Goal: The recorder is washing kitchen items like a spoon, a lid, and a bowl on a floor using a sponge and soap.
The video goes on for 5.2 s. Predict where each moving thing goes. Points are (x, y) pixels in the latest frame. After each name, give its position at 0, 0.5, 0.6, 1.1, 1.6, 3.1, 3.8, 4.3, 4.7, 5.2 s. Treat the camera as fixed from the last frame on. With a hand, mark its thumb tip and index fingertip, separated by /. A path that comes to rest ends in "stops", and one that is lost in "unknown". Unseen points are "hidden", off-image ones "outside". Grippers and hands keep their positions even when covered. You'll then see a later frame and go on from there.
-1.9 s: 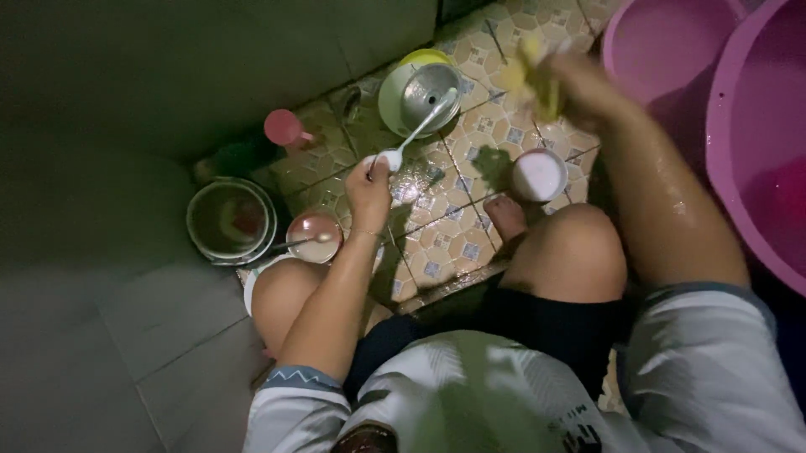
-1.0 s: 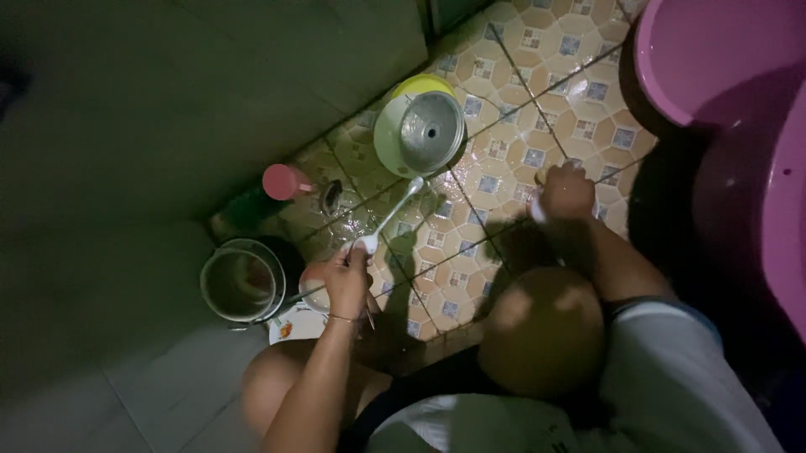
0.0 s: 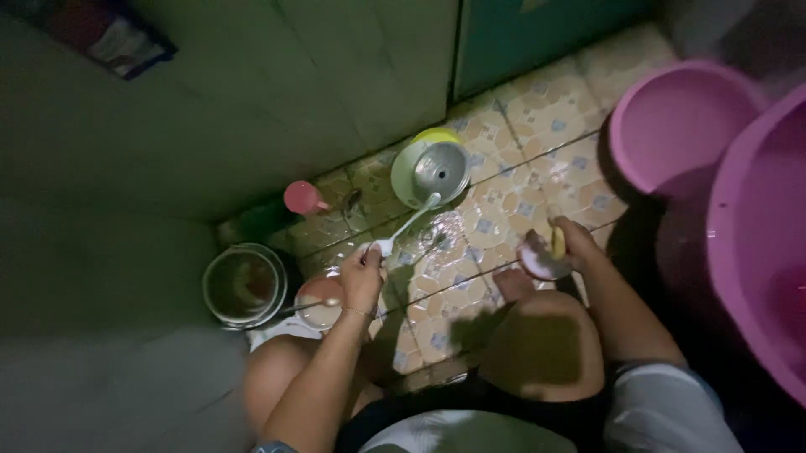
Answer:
yellow sponge: (554, 243) (451, 198) (417, 216) (384, 247) (404, 227) (406, 242) (385, 264) (398, 249) (412, 244) (411, 249)
left hand: (376, 247)/(379, 255) (378, 242)/(384, 240) (380, 243)/(388, 239) (378, 243)/(384, 238) (376, 243)/(385, 240) (371, 246)/(378, 239) stops
right hand: (550, 219)/(543, 227) (462, 218)/(461, 212) (427, 236)/(435, 228) (395, 266)/(393, 241) (407, 253)/(415, 228) (409, 259)/(411, 233) (397, 278)/(398, 248) (405, 269)/(406, 239) (415, 261)/(419, 237) (418, 263)/(423, 235)

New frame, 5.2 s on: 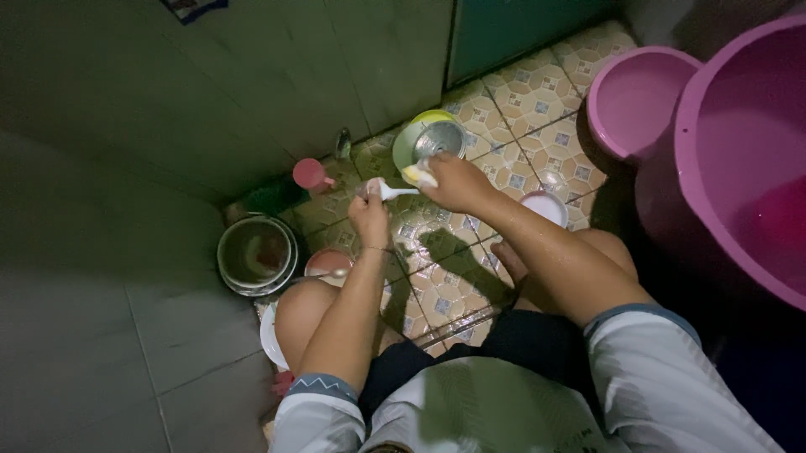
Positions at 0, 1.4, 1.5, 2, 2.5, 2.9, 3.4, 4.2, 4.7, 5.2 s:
left hand: (374, 182)/(384, 182) (401, 192)/(402, 189) (401, 193)/(403, 189) (400, 192)/(402, 192) (400, 192)/(402, 192) (399, 194)/(398, 195) (398, 195)/(399, 192) (401, 196)/(404, 189) (401, 198)/(404, 194) (404, 196)/(404, 200)
right hand: (424, 187)/(427, 164) (416, 194)/(414, 171) (416, 194)/(412, 171) (417, 194)/(412, 171) (414, 195)/(413, 171) (413, 196)/(412, 173) (415, 196)/(411, 176) (415, 197)/(410, 177) (412, 196)/(415, 174) (416, 190)/(420, 172)

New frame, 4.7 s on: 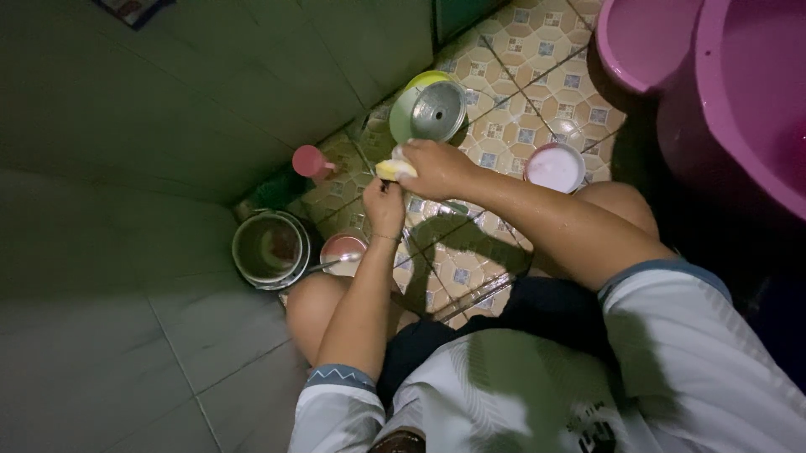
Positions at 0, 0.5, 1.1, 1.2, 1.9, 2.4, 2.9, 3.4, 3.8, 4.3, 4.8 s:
yellow sponge: (394, 167) (399, 160) (400, 155) (400, 155) (396, 161) (401, 153) (401, 158) (403, 165) stops
bunch of metal spoons and ladle: (380, 179) (382, 177) (390, 179) (392, 179) (399, 180) (398, 183) (389, 181) (385, 183) (376, 181) stops
left hand: (395, 180)/(398, 175) (398, 177)/(399, 182) (398, 181)/(404, 179) (400, 182)/(406, 179) (414, 190)/(413, 186) (400, 184)/(401, 175) (388, 180)/(388, 173) (385, 181)/(384, 172) (373, 172)/(377, 178) (382, 172)/(387, 179) (389, 179)/(393, 179)
right hand: (402, 179)/(403, 155) (404, 172)/(408, 152) (407, 167)/(413, 148) (406, 167)/(412, 148) (402, 171)/(407, 155) (406, 162)/(409, 139) (410, 168)/(414, 141) (418, 178)/(413, 154) (409, 186)/(404, 160) (410, 189)/(405, 163) (406, 182)/(405, 156)

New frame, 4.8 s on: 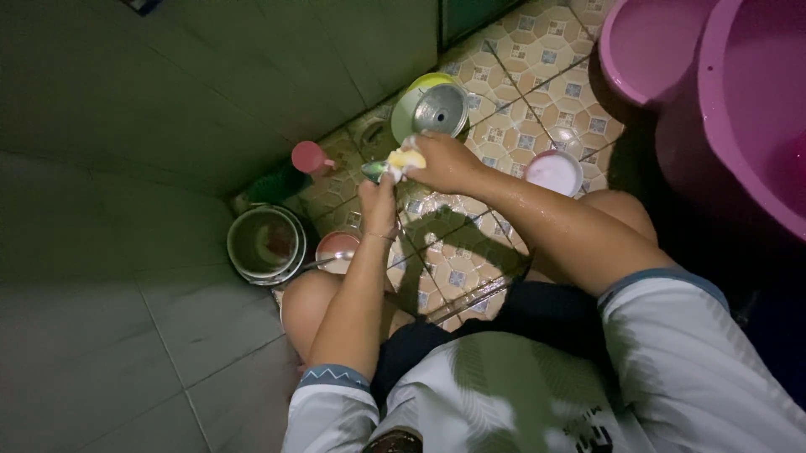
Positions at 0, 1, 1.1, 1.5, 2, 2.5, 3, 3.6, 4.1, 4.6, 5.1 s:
yellow sponge: (405, 160) (403, 165) (402, 166) (402, 166) (402, 166) (401, 166) (402, 169) (402, 172) (401, 175) stops
bunch of metal spoons and ladle: (379, 170) (365, 172) (363, 174) (364, 175) (362, 175) (363, 175) (364, 176) (367, 178) stops
left hand: (389, 171)/(393, 170) (373, 164)/(378, 168) (378, 165)/(380, 167) (379, 167)/(381, 167) (377, 167)/(381, 167) (377, 169)/(381, 165) (378, 170)/(382, 168) (382, 171)/(385, 169) (382, 173)/(385, 173) (383, 178)/(387, 179) (394, 179)/(394, 186)
right hand: (407, 173)/(407, 148) (405, 179)/(405, 155) (404, 179)/(403, 157) (402, 179)/(403, 156) (402, 179)/(403, 156) (402, 179)/(403, 155) (403, 181)/(404, 160) (406, 183)/(405, 162) (404, 187)/(405, 165) (404, 191)/(405, 171) (402, 193)/(407, 175)

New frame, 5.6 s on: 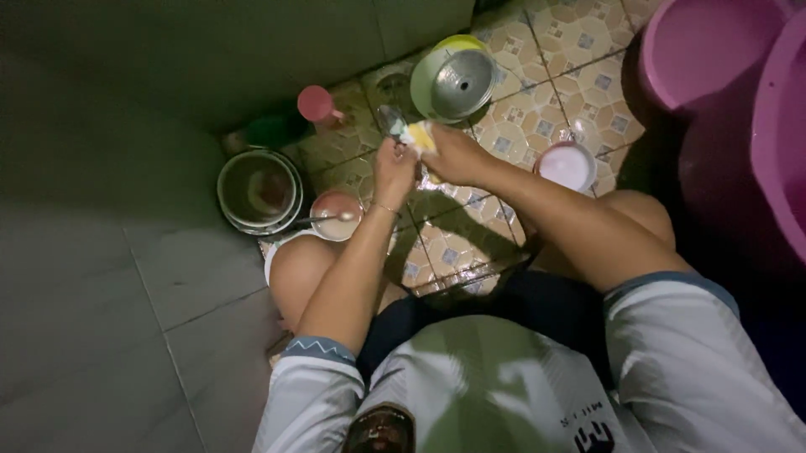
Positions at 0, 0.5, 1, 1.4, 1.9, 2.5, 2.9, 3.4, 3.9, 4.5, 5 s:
yellow sponge: (419, 137) (421, 139) (424, 133) (427, 132) (425, 134) (424, 165) (430, 161) (455, 122) (425, 121) (424, 126) (428, 113)
bunch of metal spoons and ladle: (395, 126) (395, 126) (397, 121) (403, 118) (401, 117) (372, 118) (393, 109) (392, 116) (409, 117) (408, 122) (414, 125)
left hand: (413, 151)/(412, 146) (412, 147)/(410, 143) (416, 146)/(412, 136) (418, 146)/(417, 134) (408, 144)/(411, 139) (382, 130)/(385, 129) (410, 138)/(411, 137) (406, 135)/(407, 131) (422, 146)/(420, 140) (422, 151)/(425, 144) (427, 151)/(429, 146)
right hand: (420, 154)/(425, 135) (420, 153)/(424, 131) (424, 145)/(422, 128) (421, 139)/(424, 127) (418, 143)/(423, 126) (416, 176)/(412, 162) (421, 168)/(416, 157) (450, 116)/(444, 118) (432, 136)/(434, 108) (431, 140)/(429, 122) (437, 133)/(436, 109)

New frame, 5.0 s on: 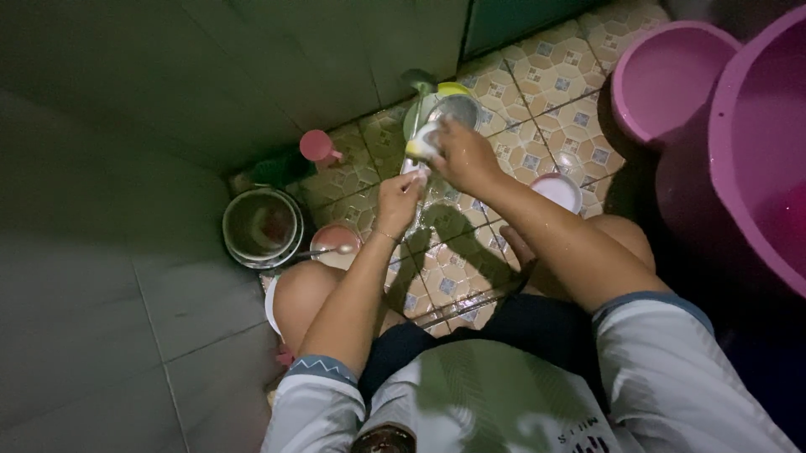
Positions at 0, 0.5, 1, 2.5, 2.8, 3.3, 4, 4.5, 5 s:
yellow sponge: (423, 142) (425, 155) (433, 144) (432, 156) (440, 156) (440, 171) (448, 162) (413, 171) (411, 168)
bunch of metal spoons and ladle: (411, 154) (416, 149) (411, 145) (413, 149) (395, 151) (400, 156) (385, 158) (379, 155) (378, 158)
left hand: (423, 178)/(426, 173) (426, 179)/(427, 174) (424, 174)/(425, 174) (426, 182)/(422, 179) (411, 172)/(407, 163) (408, 170)/(407, 165) (393, 166)/(391, 169) (391, 168)/(390, 171) (390, 168)/(391, 175)
right hand: (433, 160)/(431, 139) (431, 170)/(427, 150) (438, 160)/(436, 140) (420, 169)/(420, 163) (430, 166)/(428, 163) (433, 187)/(432, 186) (441, 147)/(440, 157) (417, 185)/(408, 159) (413, 190)/(408, 162)

